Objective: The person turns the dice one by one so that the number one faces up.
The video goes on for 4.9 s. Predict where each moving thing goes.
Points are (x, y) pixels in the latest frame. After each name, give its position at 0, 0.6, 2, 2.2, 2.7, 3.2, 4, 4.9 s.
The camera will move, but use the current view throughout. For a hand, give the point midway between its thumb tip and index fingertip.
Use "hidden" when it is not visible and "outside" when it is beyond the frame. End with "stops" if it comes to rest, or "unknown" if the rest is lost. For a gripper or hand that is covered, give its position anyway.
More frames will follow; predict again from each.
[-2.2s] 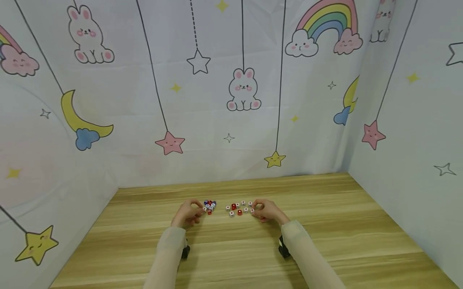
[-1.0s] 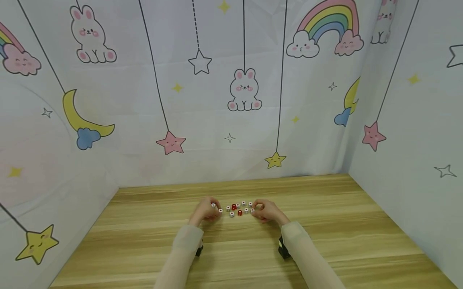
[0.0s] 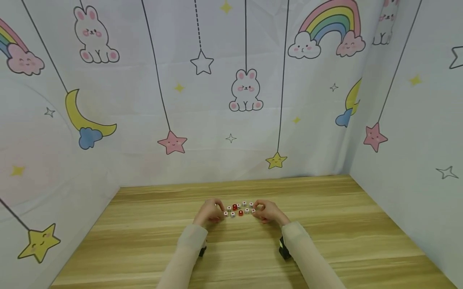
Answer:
left hand: (220, 213) (208, 208) (206, 212) stops

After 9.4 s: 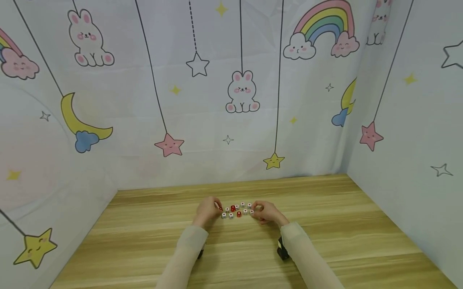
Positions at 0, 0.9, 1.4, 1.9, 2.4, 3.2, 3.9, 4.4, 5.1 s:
white die: (211, 210) (211, 210) (211, 210) (206, 213) stops
left hand: (217, 210) (208, 207) (207, 209) (203, 211) (201, 213) (198, 214) (201, 213) stops

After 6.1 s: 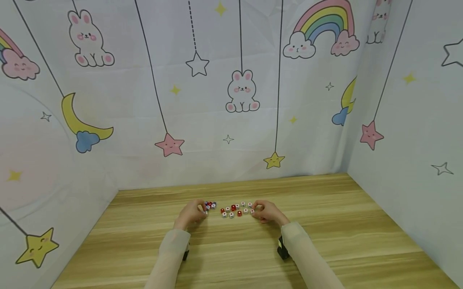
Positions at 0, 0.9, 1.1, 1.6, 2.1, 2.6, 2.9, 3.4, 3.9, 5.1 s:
white die: (205, 213) (206, 212) (206, 212) (211, 212) (215, 210) stops
left hand: (204, 212) (204, 210) (205, 211) (208, 212) (212, 210) (213, 209) (208, 204) (204, 205) (204, 207) (202, 213)

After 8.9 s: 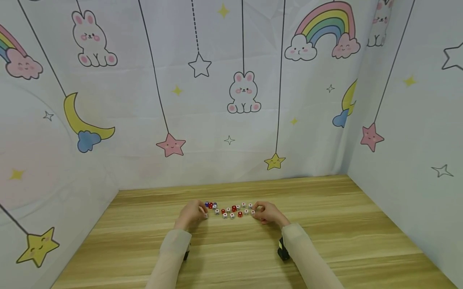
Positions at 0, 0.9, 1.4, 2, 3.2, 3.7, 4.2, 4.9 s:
white die: (205, 215) (204, 215) (203, 215) (204, 214) (206, 215) (207, 215) (207, 216) (215, 217)
left hand: (203, 213) (203, 214) (200, 212) (202, 213) (205, 213) (205, 214) (205, 215) (212, 217)

